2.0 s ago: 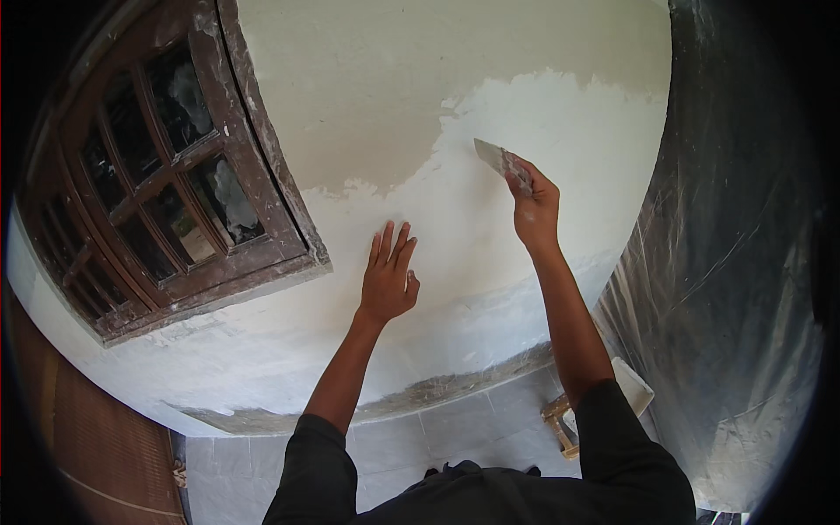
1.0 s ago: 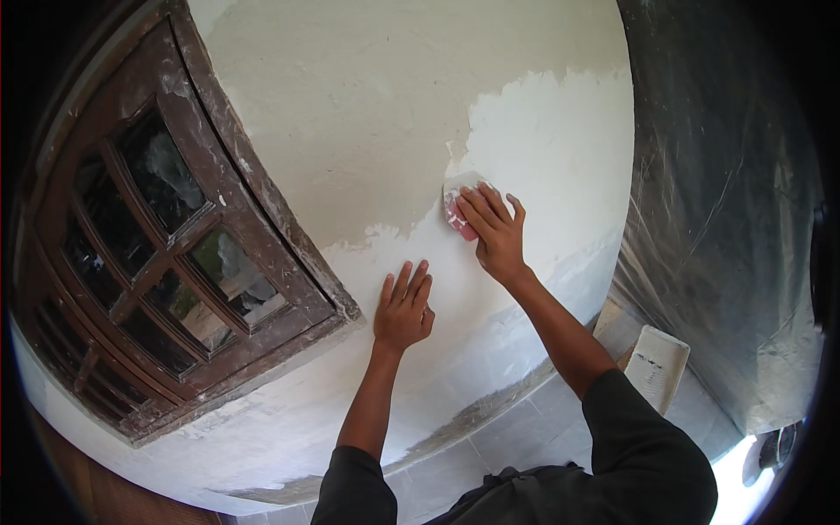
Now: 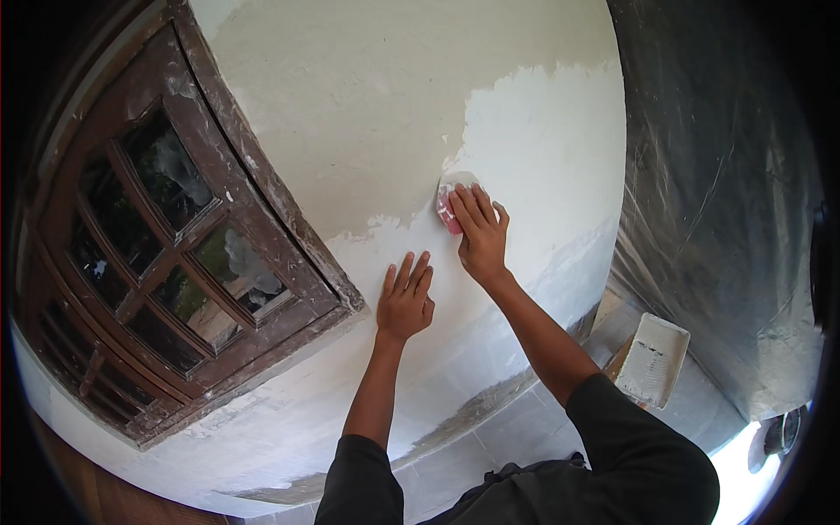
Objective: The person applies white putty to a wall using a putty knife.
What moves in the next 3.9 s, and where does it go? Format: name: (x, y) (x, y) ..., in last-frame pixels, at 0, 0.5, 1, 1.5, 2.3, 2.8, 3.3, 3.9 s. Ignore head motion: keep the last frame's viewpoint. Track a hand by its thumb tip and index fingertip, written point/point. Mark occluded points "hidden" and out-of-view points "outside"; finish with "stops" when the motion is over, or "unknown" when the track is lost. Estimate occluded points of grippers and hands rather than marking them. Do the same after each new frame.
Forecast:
putty knife with pink handle: (453, 199) (449, 160) (451, 122) (473, 117) (459, 170) (459, 127) (457, 280) (475, 336)
left hand: (423, 294)/(427, 269) (417, 310)/(423, 285) (419, 308)/(424, 284) unknown
right hand: (469, 223)/(451, 194) (468, 187)/(451, 151) (472, 148)/(452, 113) (494, 148)/(476, 109) (478, 195)/(461, 162) (476, 158)/(458, 123) (477, 294)/(458, 280) (490, 340)/(471, 332)

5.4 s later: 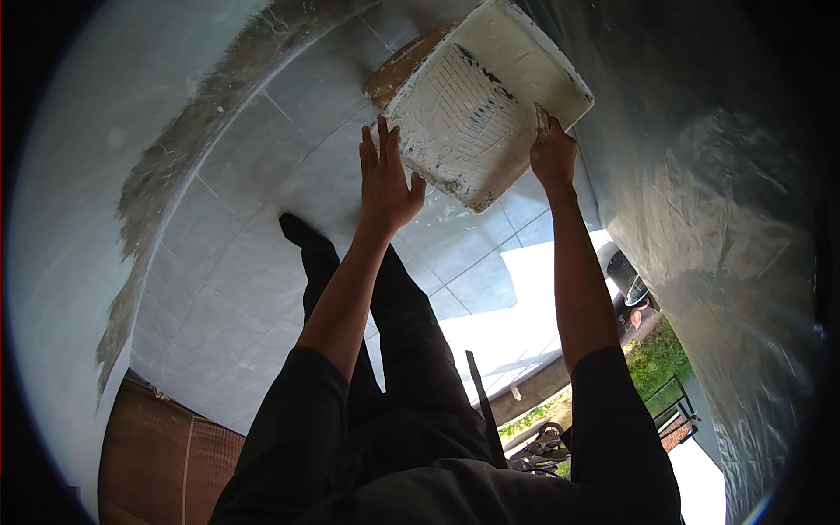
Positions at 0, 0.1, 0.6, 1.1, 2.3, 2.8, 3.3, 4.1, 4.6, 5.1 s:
putty knife with pink handle: (542, 121) (540, 121) (489, 137) (491, 143) (481, 149) (470, 154) (450, 156) (508, 132) (443, 156) (272, 66)
left hand: (413, 175)/(394, 127) (415, 177)/(397, 128) (423, 176)/(401, 126) (416, 178)/(395, 129) (410, 182)/(398, 131) (406, 184)/(393, 133) (404, 183)/(391, 133) (410, 180)/(395, 129) (366, 179)/(332, 115) (195, 201)/(99, 128)
right hand: (540, 134)/(538, 108) (536, 132)/(534, 110) (490, 155)/(488, 137) (498, 158)/(492, 140) (484, 168)/(482, 144) (471, 175)/(472, 154) (460, 175)/(453, 155) (497, 150)/(503, 134) (441, 168)/(443, 147) (303, 79)/(275, 28)

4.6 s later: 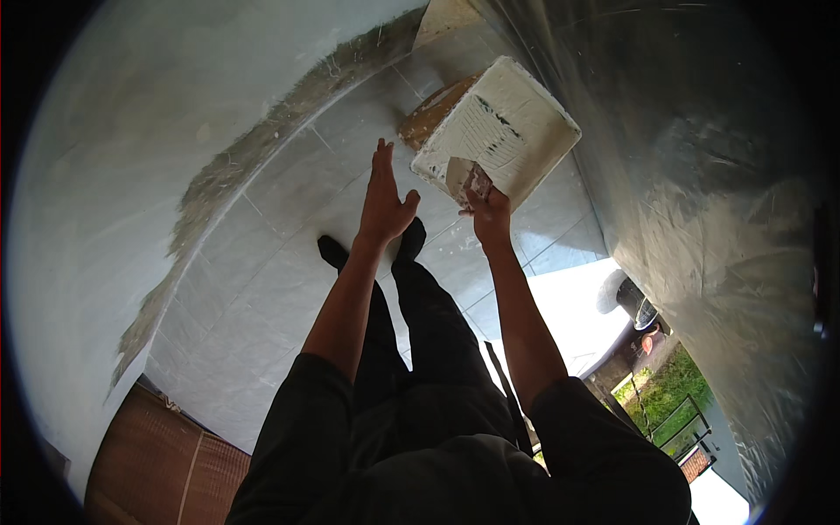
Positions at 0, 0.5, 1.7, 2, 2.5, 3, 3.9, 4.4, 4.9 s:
putty knife with pink handle: (469, 180) (407, 101) hidden hidden hidden hidden hidden hidden hidden
left hand: (411, 194)/(387, 143) (312, 175)/(254, 104) unknown
right hand: (467, 188)/(468, 173) (427, 110)/(405, 82) unknown

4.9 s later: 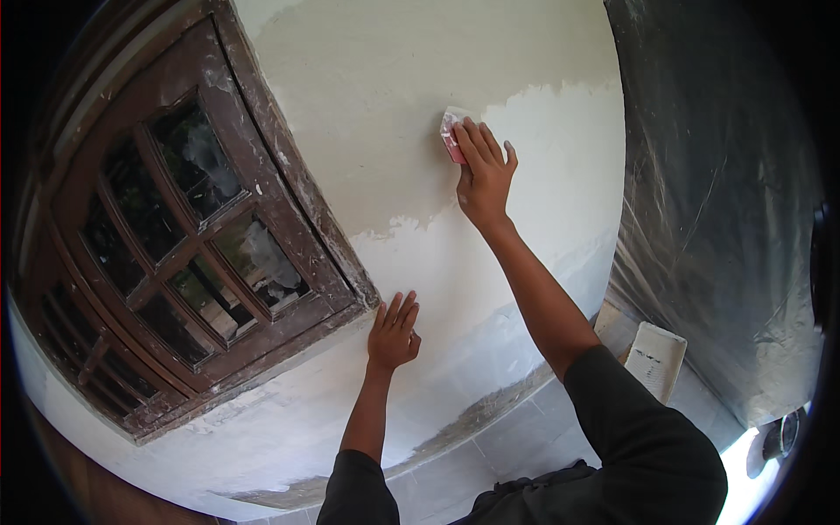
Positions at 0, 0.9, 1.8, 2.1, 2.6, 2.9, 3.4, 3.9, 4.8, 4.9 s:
putty knife with pink handle: (455, 134) (438, 304) (464, 153) (466, 304) (634, 385) (673, 370) (657, 362) (648, 360) (640, 377) (638, 392)
left hand: (410, 330)/(415, 305) (408, 332)/(413, 308) (409, 332)/(414, 309) (420, 339)/(415, 311) (569, 382)/(564, 354) (632, 396)/(624, 372) (629, 398)/(618, 379) stops
right hand: (469, 158)/(456, 124) (458, 316)/(438, 304) (479, 172)/(466, 146) (487, 319)/(470, 309) (628, 384)/(623, 379) (671, 369)/(666, 366) (659, 364)/(655, 361) (650, 361)/(646, 359) (645, 381)/(639, 376) (644, 397)/(639, 391)

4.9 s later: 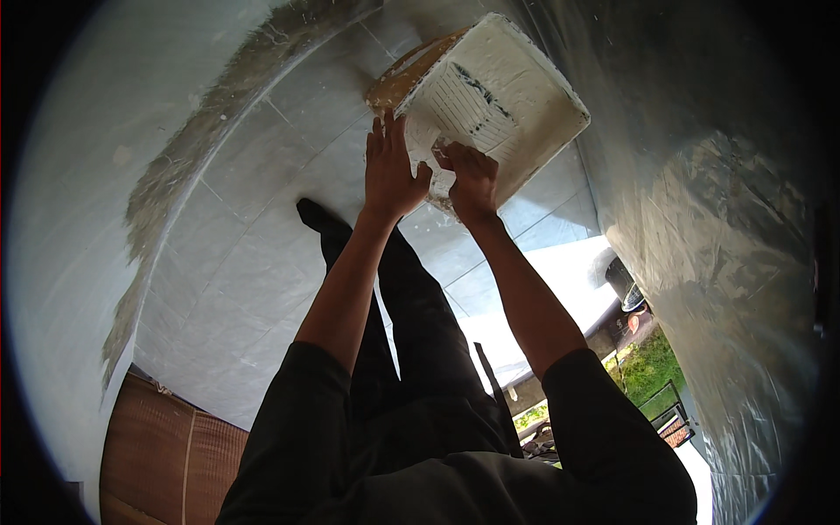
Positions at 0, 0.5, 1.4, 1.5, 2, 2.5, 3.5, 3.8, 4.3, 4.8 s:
putty knife with pink handle: (442, 154) (453, 169) (480, 155) (467, 133) outside hidden hidden hidden hidden hidden
left hand: (421, 166)/(399, 115) (418, 166)/(394, 114) (379, 170)/(352, 101) (351, 166)/(318, 93) unknown
right hand: (454, 168)/(443, 154) (465, 177)/(461, 166) (477, 158)/(480, 138) (470, 139)/(470, 118) unknown

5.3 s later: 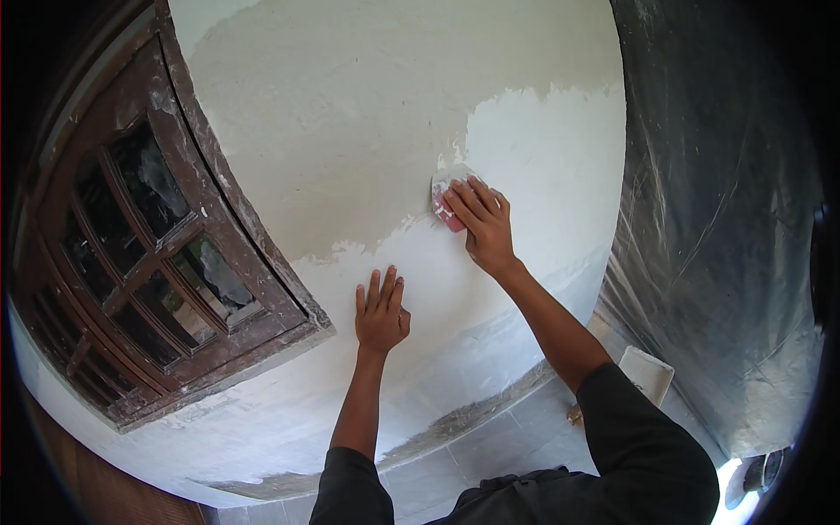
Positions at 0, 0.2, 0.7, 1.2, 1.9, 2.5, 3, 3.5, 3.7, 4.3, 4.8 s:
putty knife with pink handle: (450, 198) (469, 246) (453, 254) (442, 203) (459, 265) (423, 210) (417, 264) (460, 269) (500, 396) (627, 408) (646, 397)
right hand: (475, 215)/(450, 193) (488, 249)/(464, 232) (475, 258)/(451, 241) (465, 218)/(441, 192) (478, 270)/(459, 248) (440, 230)/(426, 199) (445, 259)/(423, 240) (475, 290)/(456, 275) (504, 395)/(496, 391) (627, 408)/(623, 404) (647, 399)/(642, 393)

